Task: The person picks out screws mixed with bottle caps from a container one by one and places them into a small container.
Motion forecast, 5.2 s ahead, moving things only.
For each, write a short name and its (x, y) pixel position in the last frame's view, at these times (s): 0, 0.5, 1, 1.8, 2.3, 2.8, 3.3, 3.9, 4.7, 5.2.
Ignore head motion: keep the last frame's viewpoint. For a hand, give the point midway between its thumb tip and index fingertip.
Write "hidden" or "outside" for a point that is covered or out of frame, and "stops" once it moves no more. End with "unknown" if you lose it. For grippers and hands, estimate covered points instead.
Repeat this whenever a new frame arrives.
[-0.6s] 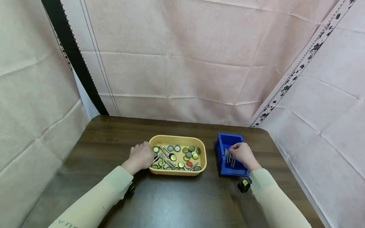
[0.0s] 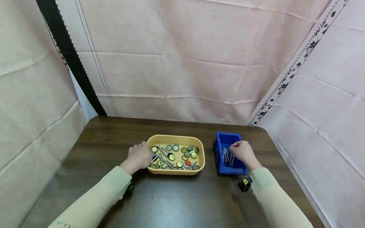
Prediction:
long silver screw: (192, 166) (192, 166) (192, 166) (192, 166) (192, 166) (189, 166) (184, 164) (185, 147) (205, 141) (222, 142)
right hand: (229, 149) (216, 141) (195, 145) (187, 150) (188, 162) (190, 163) (188, 165) (187, 152) (205, 146) (222, 147)

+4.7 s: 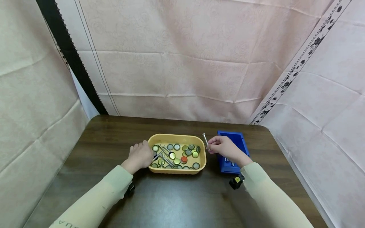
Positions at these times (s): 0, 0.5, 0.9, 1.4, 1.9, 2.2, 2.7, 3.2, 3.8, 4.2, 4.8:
long silver screw: (206, 141) (224, 141) (232, 144) (230, 147) (229, 153) hidden hidden hidden hidden hidden hidden
right hand: (207, 145) (224, 147) (232, 149) (232, 150) (228, 145) (206, 138) (168, 143) (166, 149) stops

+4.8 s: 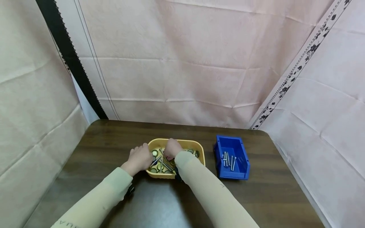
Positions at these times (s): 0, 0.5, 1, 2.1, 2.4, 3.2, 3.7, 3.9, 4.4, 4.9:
long silver screw: hidden hidden hidden (163, 154) (164, 151) (176, 146) (201, 143) (211, 145) (227, 151) (227, 155)
right hand: (165, 155) (165, 155) (165, 155) (166, 154) (167, 153) (175, 148) (200, 146) (210, 147) (227, 153) (230, 156)

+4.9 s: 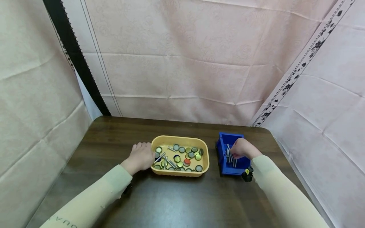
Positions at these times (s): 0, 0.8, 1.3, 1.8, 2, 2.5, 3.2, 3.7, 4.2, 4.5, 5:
long silver screw: (230, 151) (230, 161) (230, 161) (230, 161) (230, 161) (230, 161) (230, 161) (230, 161) (230, 161) (230, 161) hidden
short silver screw: (172, 149) (172, 149) (172, 149) (172, 149) (172, 149) (171, 151) (172, 152) (172, 152) (172, 152) (173, 148) (182, 144)
right hand: (232, 152) (231, 149) (192, 135) (169, 147) (169, 148) (171, 151) (172, 151) (175, 151) (174, 152) (175, 148) (181, 145)

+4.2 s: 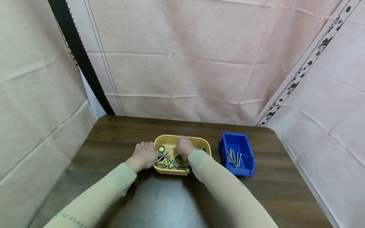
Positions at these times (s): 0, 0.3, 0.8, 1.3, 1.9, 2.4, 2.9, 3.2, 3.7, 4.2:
short silver screw: (175, 151) (175, 147) (184, 143) (195, 141) (218, 142) (231, 146) (235, 149) hidden hidden hidden
right hand: (176, 151) (177, 148) (184, 144) (194, 141) (216, 142) (230, 146) (234, 149) (232, 147) (208, 142) (178, 157)

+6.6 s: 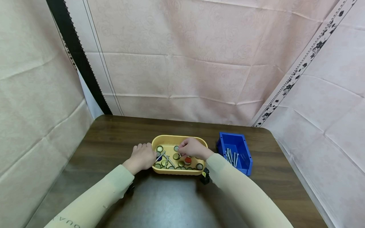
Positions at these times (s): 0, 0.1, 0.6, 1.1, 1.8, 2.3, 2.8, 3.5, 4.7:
silver screw: (180, 154) (181, 153) (192, 148) (208, 145) (228, 148) (232, 150) hidden hidden hidden
right hand: (178, 152) (180, 151) (190, 147) (206, 144) (226, 146) (231, 147) (232, 148) (217, 141) (170, 160)

